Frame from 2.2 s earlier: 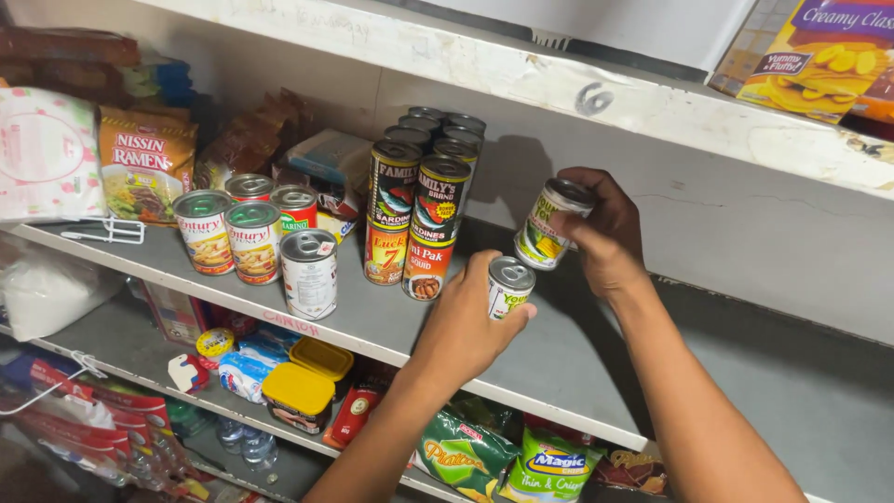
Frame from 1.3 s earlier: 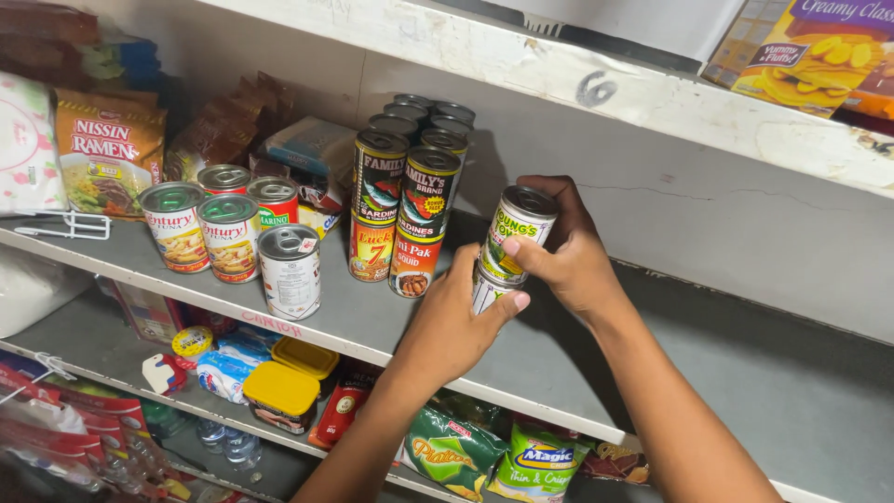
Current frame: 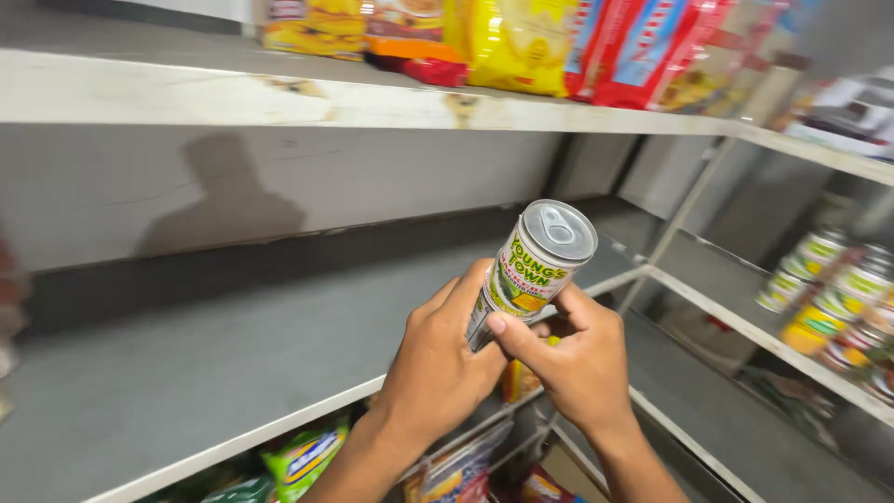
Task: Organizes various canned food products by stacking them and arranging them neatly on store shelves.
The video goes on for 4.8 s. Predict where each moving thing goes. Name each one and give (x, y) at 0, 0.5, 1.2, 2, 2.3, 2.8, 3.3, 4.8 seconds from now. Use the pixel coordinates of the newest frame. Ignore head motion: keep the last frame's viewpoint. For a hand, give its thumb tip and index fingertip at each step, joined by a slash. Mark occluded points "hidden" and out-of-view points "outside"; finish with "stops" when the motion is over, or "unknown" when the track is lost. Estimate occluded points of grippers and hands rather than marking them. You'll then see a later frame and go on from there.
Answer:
white and green Young's Town can: (539, 260) (800, 262) (786, 237) (802, 241) (802, 241) (802, 241) (802, 241) hidden
white and green Young's Town can: (492, 317) (732, 318) (753, 297) (773, 277) (773, 277) (773, 277) (773, 277) hidden
left hand: (513, 328)/(510, 268) (598, 312)/(571, 254) (561, 312)/(546, 278) (568, 326)/(544, 279) (570, 324)/(546, 281) (575, 327)/(550, 279) (572, 329)/(540, 280) outside
right hand: (498, 321)/(509, 289) (746, 295)/(750, 301) (752, 256)/(784, 270) (692, 278)/(714, 285) (703, 268)/(734, 284) (705, 273)/(751, 285) (622, 367)/(649, 344) outside

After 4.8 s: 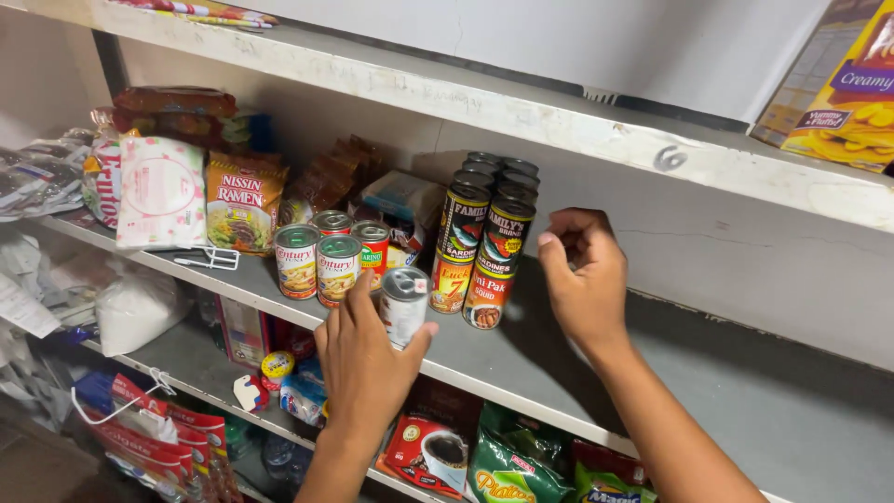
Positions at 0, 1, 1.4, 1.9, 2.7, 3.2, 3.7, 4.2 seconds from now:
white Uni-Pak mackerel can: (402, 306) (514, 340) (505, 332) (510, 330) (525, 323) stops
Century Tuna can with green lid: (296, 261) (296, 261) (296, 261) (298, 240) (420, 273) (677, 341) (694, 378) (688, 391)
Century Tuna can with green lid: (338, 271) (338, 271) (338, 271) (344, 264) (467, 317) (713, 388) (810, 356) (733, 339)
left hand: (432, 329)/(363, 271) (530, 378)/(490, 323) (529, 370)/(478, 335) (367, 277)/(334, 225) (497, 349)/(464, 275) (751, 429)/(716, 344) (706, 409)/(683, 328) (712, 417)/(684, 340)
right hand: (543, 236)/(549, 224) (547, 285)/(551, 279) (515, 328)/(517, 294) (504, 343)/(505, 305) (549, 317)/(569, 285) (705, 433)/(735, 357) (789, 377)/(842, 319) (720, 362)/(742, 300)

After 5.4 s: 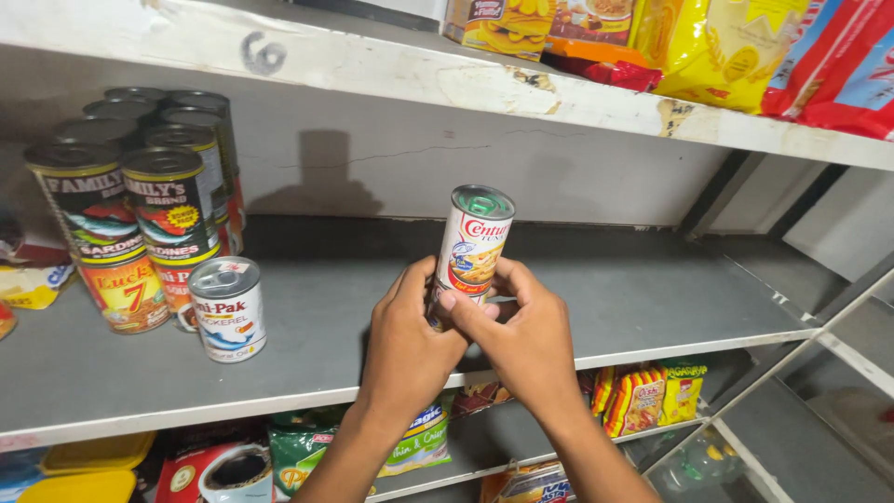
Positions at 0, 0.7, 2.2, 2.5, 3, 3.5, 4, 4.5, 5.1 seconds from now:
Century Tuna can with green lid: (447, 307) (837, 342) outside outside outside outside stops
Century Tuna can with green lid: (474, 243) (860, 296) outside outside outside stops
red San Marino tuna can: (4, 320) (4, 320) (4, 320) (4, 320) (4, 320) (4, 320) (4, 320) (4, 320) outside
left hand: (483, 305)/(453, 262) (733, 357)/(684, 269) (680, 359)/(627, 310) (678, 358)/(624, 313) (671, 357)/(627, 315) (668, 354)/(634, 312) (445, 371)/(440, 347) outside outside
right hand: (450, 299)/(470, 264) (808, 324)/(836, 316) outside outside outside (878, 362)/outside (558, 314)/(562, 297) (200, 341)/(246, 241) (234, 324)/(288, 235)

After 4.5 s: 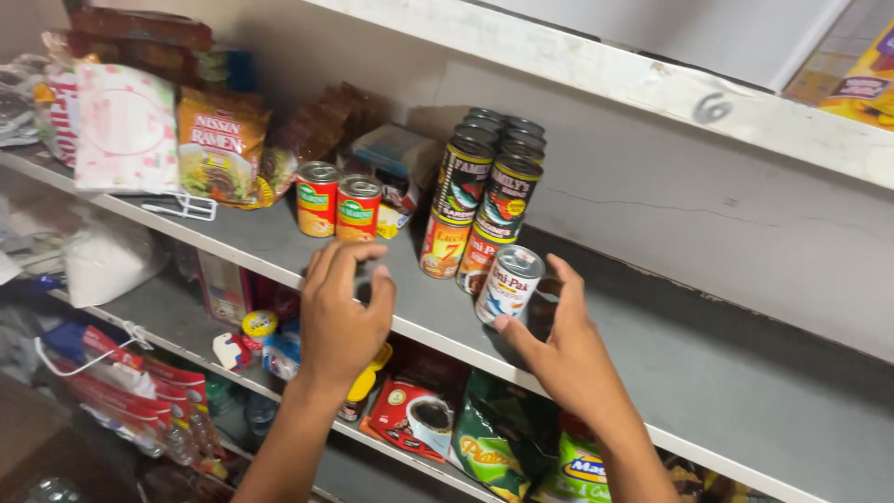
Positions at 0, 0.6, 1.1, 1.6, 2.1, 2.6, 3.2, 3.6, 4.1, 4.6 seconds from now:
red San Marino tuna can: (317, 200) (331, 185) (455, 279) (465, 276) (518, 237) (536, 249) (516, 268) (615, 289) outside outside
red San Marino tuna can: (358, 210) (360, 204) (491, 303) (501, 313) (494, 327) (496, 333) (489, 338) (578, 363) outside outside
left hand: (385, 270)/(379, 250) (369, 217)/(354, 172) (503, 329)/(492, 259) (485, 299)/(486, 245) (531, 236)/(523, 185) (559, 266)/(543, 191) (531, 322)/(495, 273) (624, 350)/(583, 291) outside outside
right hand: (502, 320)/(552, 256) (519, 317)/(574, 262) (509, 341)/(541, 303) (496, 346)/(514, 308) (493, 351)/(511, 314) (491, 354)/(509, 318) (498, 359)/(515, 317) (576, 374)/(619, 330) outside outside

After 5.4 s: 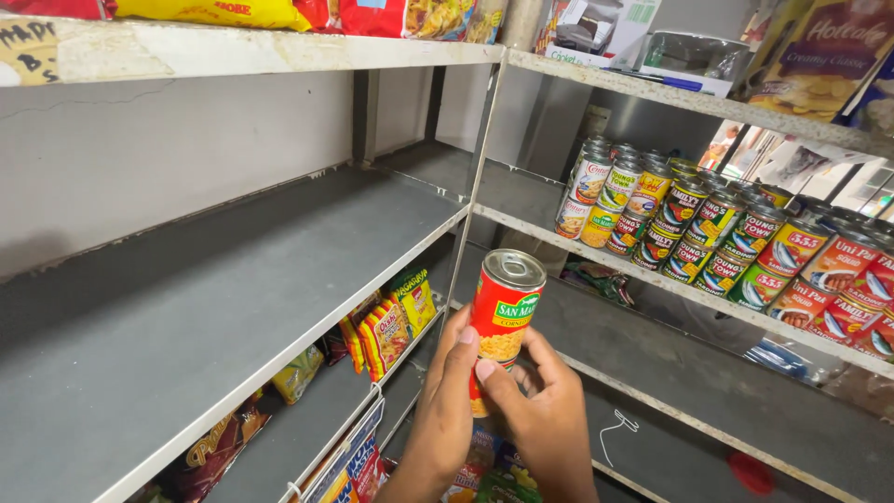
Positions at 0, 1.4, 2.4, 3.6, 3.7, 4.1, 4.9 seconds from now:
red San Marino tuna can: (504, 307) (526, 199) (559, 142) (565, 143) (565, 143) (565, 143) hidden
red San Marino tuna can: (483, 391) (499, 248) (546, 171) (553, 174) (553, 174) (553, 174) hidden
left hand: (460, 332)/(483, 304) (428, 263)/(401, 227) (414, 276)/(415, 249) (409, 258)/(407, 236) (409, 251)/(407, 236) (416, 253)/(411, 232) (399, 321)/(375, 290)
right hand: (483, 366)/(490, 322) (496, 227)/(516, 223) (538, 155)/(558, 165) (510, 182)/(535, 180) (509, 182)/(534, 181) (508, 180)/(527, 183) (403, 240)/(404, 232)

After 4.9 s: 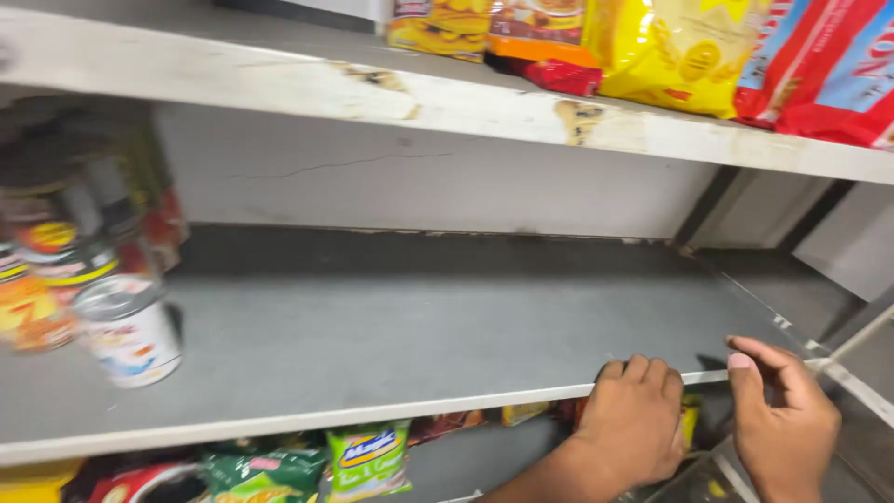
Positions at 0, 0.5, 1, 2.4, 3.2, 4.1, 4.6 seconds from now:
white Uni-Pak mackerel can: (128, 331) (128, 331) (115, 331) (212, 328) (268, 335) stops
black Family's Brand sardines can: (53, 224) (53, 224) (53, 224) (303, 241) (341, 253) (329, 255) (325, 254)
orange Uni-Pak squid can: hidden (5, 308) (5, 308) (286, 333) (300, 341) (294, 343) (291, 345)
left hand: (676, 440)/(665, 388) (243, 450)/(203, 457) (76, 417)/outside (203, 384)/(145, 331) (254, 384)/(217, 312) stops
right hand: (737, 355)/(740, 346) (348, 340)/(349, 312) (83, 362)/(116, 301) (295, 316)/(311, 279) (324, 308)/(329, 279) (314, 317)/(319, 289) (307, 315)/(313, 288)

